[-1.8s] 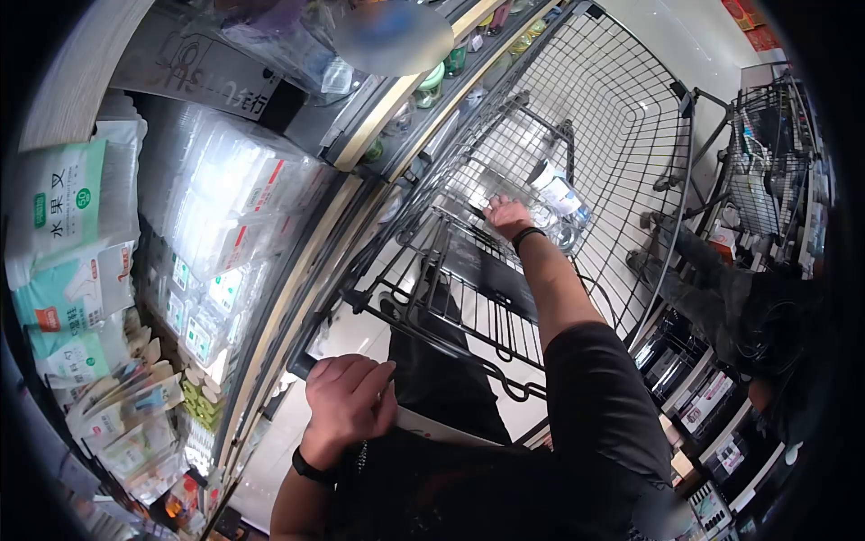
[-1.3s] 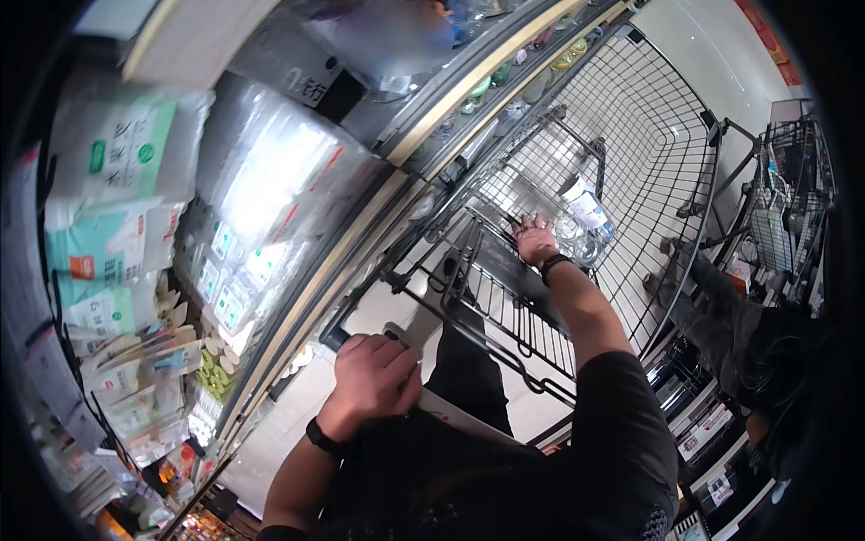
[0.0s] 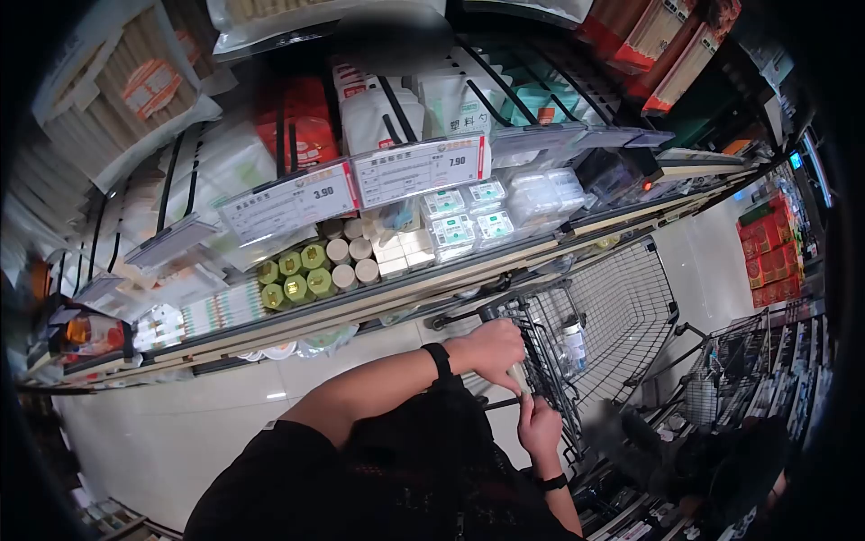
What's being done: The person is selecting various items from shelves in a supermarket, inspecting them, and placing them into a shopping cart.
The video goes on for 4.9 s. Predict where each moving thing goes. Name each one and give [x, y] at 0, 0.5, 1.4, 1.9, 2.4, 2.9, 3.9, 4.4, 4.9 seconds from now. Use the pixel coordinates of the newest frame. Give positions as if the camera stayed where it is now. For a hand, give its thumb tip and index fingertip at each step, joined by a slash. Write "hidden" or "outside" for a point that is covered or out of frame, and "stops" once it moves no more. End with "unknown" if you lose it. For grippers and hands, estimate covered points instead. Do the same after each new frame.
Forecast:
wire shopping cart: [592, 335] [566, 354] [549, 373] [554, 369] [567, 365] [591, 347] [621, 323] [621, 321] [645, 312]
clear floss pick box with green label: [453, 233] [453, 233] [453, 233] [453, 233] [453, 233] [453, 233] [453, 233] [457, 231] [509, 260]
left hand: [508, 395]/[500, 363] [479, 405]/[470, 370] [459, 412]/[451, 377] [461, 414]/[453, 379] [473, 409]/[461, 375] [498, 395]/[488, 362] [534, 311]/[537, 284] [452, 253]/[442, 215] [504, 280]/[499, 238]
right hand: [523, 396]/[526, 414] [491, 405]/[496, 423] [474, 413]/[477, 429] [474, 414]/[478, 430] [482, 409]/[486, 427] [505, 397]/[507, 416] [557, 374]/[551, 395] [556, 373]/[552, 391] [606, 330]/[614, 310]

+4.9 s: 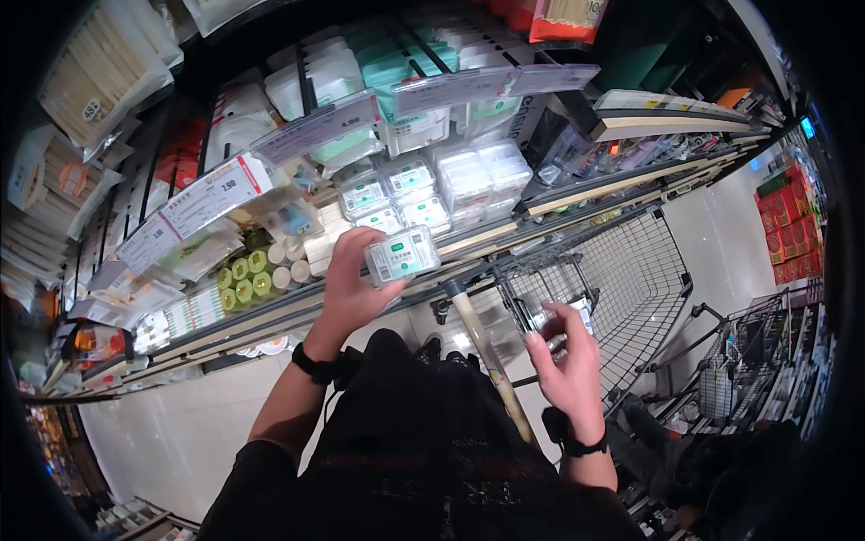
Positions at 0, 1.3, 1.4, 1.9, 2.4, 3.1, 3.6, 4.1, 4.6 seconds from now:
clear floss pick box with green label: [401, 256] [462, 278] [459, 282] [449, 292] [467, 296] [455, 292] [461, 291] [450, 292] [440, 294]
left hand: [402, 278]/[381, 234] [421, 250]/[442, 233] [435, 271]/[443, 237] [430, 307]/[430, 269] [451, 310]/[447, 276] [438, 307]/[435, 272] [447, 306]/[443, 272] [444, 291]/[440, 247] [429, 348]/[410, 251]
right hand: [527, 337]/[547, 309] [486, 264]/[476, 232] [485, 273]/[482, 229] [438, 315]/[460, 244] [478, 307]/[485, 253] [456, 304]/[469, 248] [475, 288]/[477, 246] [461, 330]/[492, 227] [443, 336]/[459, 251]

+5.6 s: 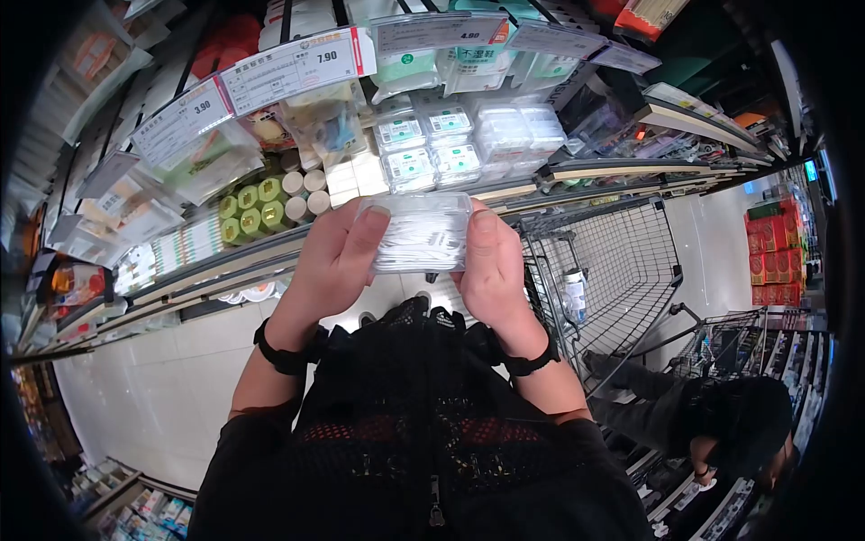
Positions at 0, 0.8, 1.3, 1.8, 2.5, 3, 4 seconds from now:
clear floss pick box with green label: [419, 234] [359, 284] [321, 312] [285, 344] [232, 364] [229, 348] [344, 273]
left hand: [380, 210]/[392, 233] [359, 284]/[365, 238] [325, 355]/[304, 241] [287, 385]/[266, 298] [215, 389]/[226, 342] [228, 378]/[210, 309] [347, 296]/[337, 236]
right hand: [471, 209]/[435, 219] [358, 342]/[366, 271] [335, 361]/[357, 269] [302, 384]/[300, 301] [268, 370]/[243, 306] [265, 368]/[228, 322] [372, 306]/[362, 250]

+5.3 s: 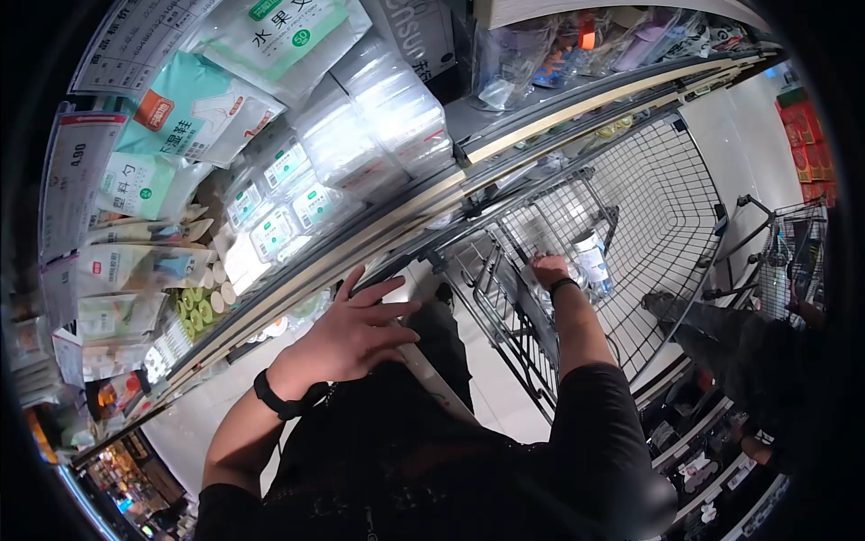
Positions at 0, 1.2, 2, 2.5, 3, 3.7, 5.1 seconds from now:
wire shopping cart: [595, 257] [581, 288] [560, 313] [537, 329] [505, 347] [476, 371] [450, 409]
left hand: [396, 359]/[412, 340] [409, 388]/[402, 349] [396, 394]/[386, 359] [367, 406]/[361, 369] [339, 411]/[333, 376] [337, 453]/[323, 404] [322, 466]/[306, 427]
right hand: [534, 265]/[534, 263] [574, 299]/[577, 287] [480, 440]/[478, 443] [458, 448]/[461, 449] [421, 455]/[429, 456] [377, 462]/[394, 468] [347, 478]/[371, 484]

